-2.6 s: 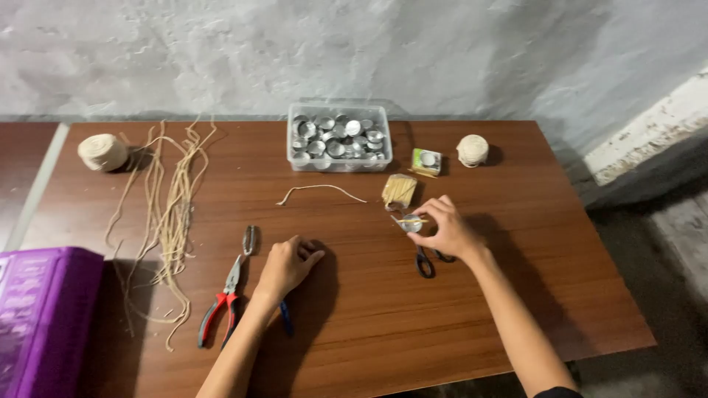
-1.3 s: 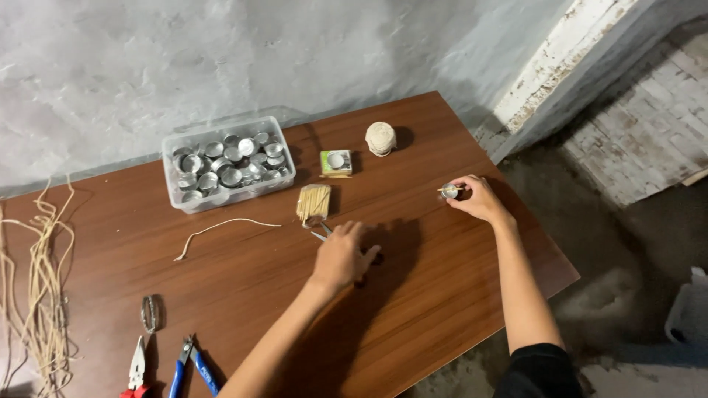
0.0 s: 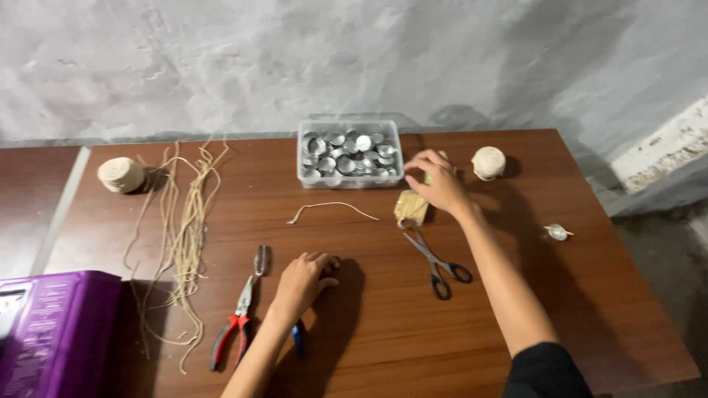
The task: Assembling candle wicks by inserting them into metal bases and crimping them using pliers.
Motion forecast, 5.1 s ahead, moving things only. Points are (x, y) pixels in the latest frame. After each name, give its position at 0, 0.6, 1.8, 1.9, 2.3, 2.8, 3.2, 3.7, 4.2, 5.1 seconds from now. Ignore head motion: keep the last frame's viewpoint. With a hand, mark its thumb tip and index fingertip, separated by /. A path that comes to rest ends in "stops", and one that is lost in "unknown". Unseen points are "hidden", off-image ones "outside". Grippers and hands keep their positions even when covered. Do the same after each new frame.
empty metal tealight cup: hidden hidden (331, 244) (326, 257) (327, 272) (316, 264) stops
black-handled scissors: (435, 262) (435, 262) (435, 262) (435, 262) (435, 262) (414, 254) (403, 250) (409, 258) (380, 248) (326, 243)
length of cream wick string: (333, 203) (333, 203) (333, 203) (333, 203) (333, 203) (333, 203) (302, 205) (298, 201) (291, 214) (296, 224)
left hand: (334, 286)/(333, 266) (340, 287)/(334, 272) (331, 271)/(313, 242) (328, 273)/(315, 253) (325, 289)/(311, 268) (314, 285)/(301, 261) (329, 212)/(328, 207) (320, 202)/(306, 201) (304, 212)/(299, 200) (315, 223)/(304, 210)
right hand: (408, 180)/(406, 169) (339, 162)/(337, 159) (336, 253)/(322, 230) (332, 266)/(320, 243) (334, 284)/(322, 267) (372, 250)/(366, 235) (418, 267)/(425, 245) (420, 277)/(418, 262) (383, 267)/(379, 249) (328, 259)/(331, 253)

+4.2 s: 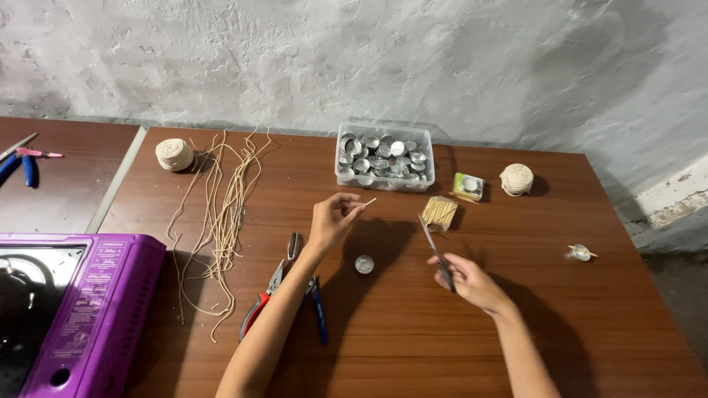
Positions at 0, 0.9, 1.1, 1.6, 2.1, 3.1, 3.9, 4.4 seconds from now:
black-handled scissors: (437, 254) (387, 237) (388, 237) (388, 238) (387, 241) (385, 243) (399, 240) (422, 241)
length of cream wick string: (354, 209) (359, 214) (360, 215) (360, 216) (359, 220) (355, 223) (336, 215) (336, 211)
left hand: (364, 211)/(361, 199) (372, 224)/(364, 209) (372, 224)/(364, 210) (374, 224)/(366, 209) (373, 225)/(364, 211) (372, 227)/(365, 210) (353, 221)/(351, 208) (330, 228)/(336, 204)
right hand: (431, 278)/(429, 261) (378, 260)/(381, 255) (379, 259)/(382, 256) (381, 262)/(385, 260) (380, 263)/(383, 262) (379, 263)/(383, 261) (391, 259)/(391, 257) (426, 263)/(426, 245)

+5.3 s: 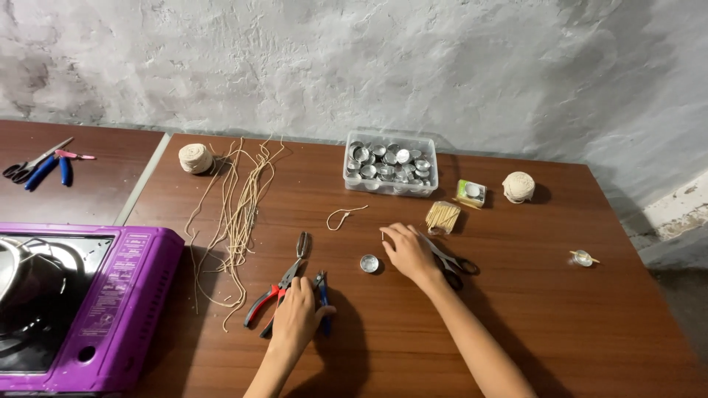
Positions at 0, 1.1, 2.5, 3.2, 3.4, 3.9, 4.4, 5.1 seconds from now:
wooden toothpick: hidden hidden hidden hidden (435, 241) (414, 261) stops
left hand: (333, 310)/(309, 295) (332, 282)/(311, 277) (335, 286)/(313, 276) stops
right hand: (386, 242)/(382, 229) (431, 230)/(432, 227) (434, 229)/(433, 234) (436, 245)/(434, 244) (437, 247)/(435, 248) (415, 273)/(415, 271) (433, 236)/(441, 252) (433, 240)/(442, 255)

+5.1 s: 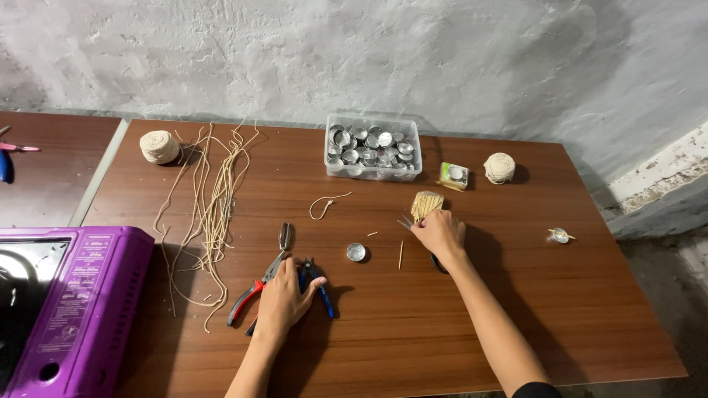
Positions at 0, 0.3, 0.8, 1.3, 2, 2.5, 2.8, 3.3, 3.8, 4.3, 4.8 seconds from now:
wooden toothpick: hidden (419, 236) (406, 247) (393, 249) stops
small coil of metal wire: (285, 235) (285, 235) (285, 235) (285, 235) (285, 235) (291, 222) (324, 215) (350, 242) (348, 246) (346, 240) (332, 228)
blue-handled wire cutters: (311, 281) (311, 281) (311, 281) (311, 281) (311, 281) (305, 283) (336, 294) (342, 287) (342, 287) (342, 287) (335, 284)
left hand: (323, 278)/(300, 268) (323, 278)/(300, 267) (326, 284)/(302, 260) (317, 283)/(301, 253) (286, 238)/(269, 228) (297, 229)/(291, 218) (328, 223)/(326, 212) (354, 246)/(357, 233) (353, 251)/(352, 237) (346, 241)/(350, 231) (326, 229)/(330, 221)
right hand: (419, 225)/(428, 240) (424, 247)/(431, 257) (398, 255)/(410, 266) (395, 257)/(400, 258) (356, 277)/(355, 275) (289, 316)/(299, 283) (336, 292)/(340, 284) (364, 251)/(362, 246) (380, 244)/(378, 245) (379, 245)/(384, 231) (338, 310)/(354, 265)

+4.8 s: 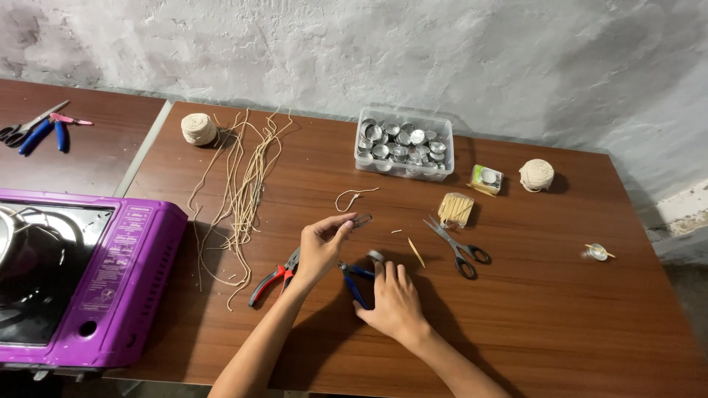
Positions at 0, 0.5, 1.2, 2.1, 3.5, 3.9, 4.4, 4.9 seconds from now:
small coil of metal wire: (357, 222) (357, 222) (365, 229) (367, 232) (363, 238) (362, 237) (361, 238) (348, 230)
blue-handled wire cutters: (355, 279) (367, 276) (403, 257) (402, 255) (395, 248) (394, 248) (393, 249) (411, 272)
left hand: (351, 223)/(356, 216) (351, 224)/(354, 216) (360, 231)/(364, 220) (362, 234)/(369, 225) (359, 233)/(361, 232) (358, 230)/(361, 231) (356, 232)/(359, 231) (342, 225)/(344, 224)
right hand: (356, 305)/(375, 261) (369, 299)/(385, 257) (402, 264)/(384, 257) (400, 259)/(385, 254) (394, 254)/(380, 250) (394, 255)/(377, 249) (391, 253)/(381, 259) (401, 283)/(398, 274)

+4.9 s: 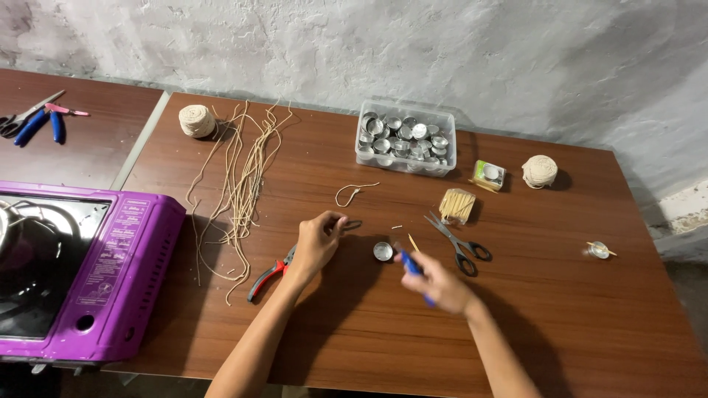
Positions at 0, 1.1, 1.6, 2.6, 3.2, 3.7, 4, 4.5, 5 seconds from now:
small coil of metal wire: (348, 226) (375, 242) (376, 243) (379, 245) (382, 242) (390, 234) (391, 229) (370, 236) (332, 223)
blue-handled wire cutters: (412, 269) (373, 290) stops
left hand: (342, 220)/(345, 219) (369, 235)/(368, 233) (369, 234)/(368, 231) (366, 232)/(368, 232) (358, 222)/(360, 227) (350, 220)/(351, 226) (348, 221)/(350, 224) (378, 242)/(378, 229) (338, 232)/(338, 221)
right hand: (402, 280)/(398, 270) (384, 242)/(382, 239) (385, 246)/(382, 237) (386, 247)/(386, 240) (391, 244)/(391, 237) (398, 235)/(398, 230) (400, 231)/(400, 225) (381, 240)/(379, 235) (405, 247)/(405, 236)

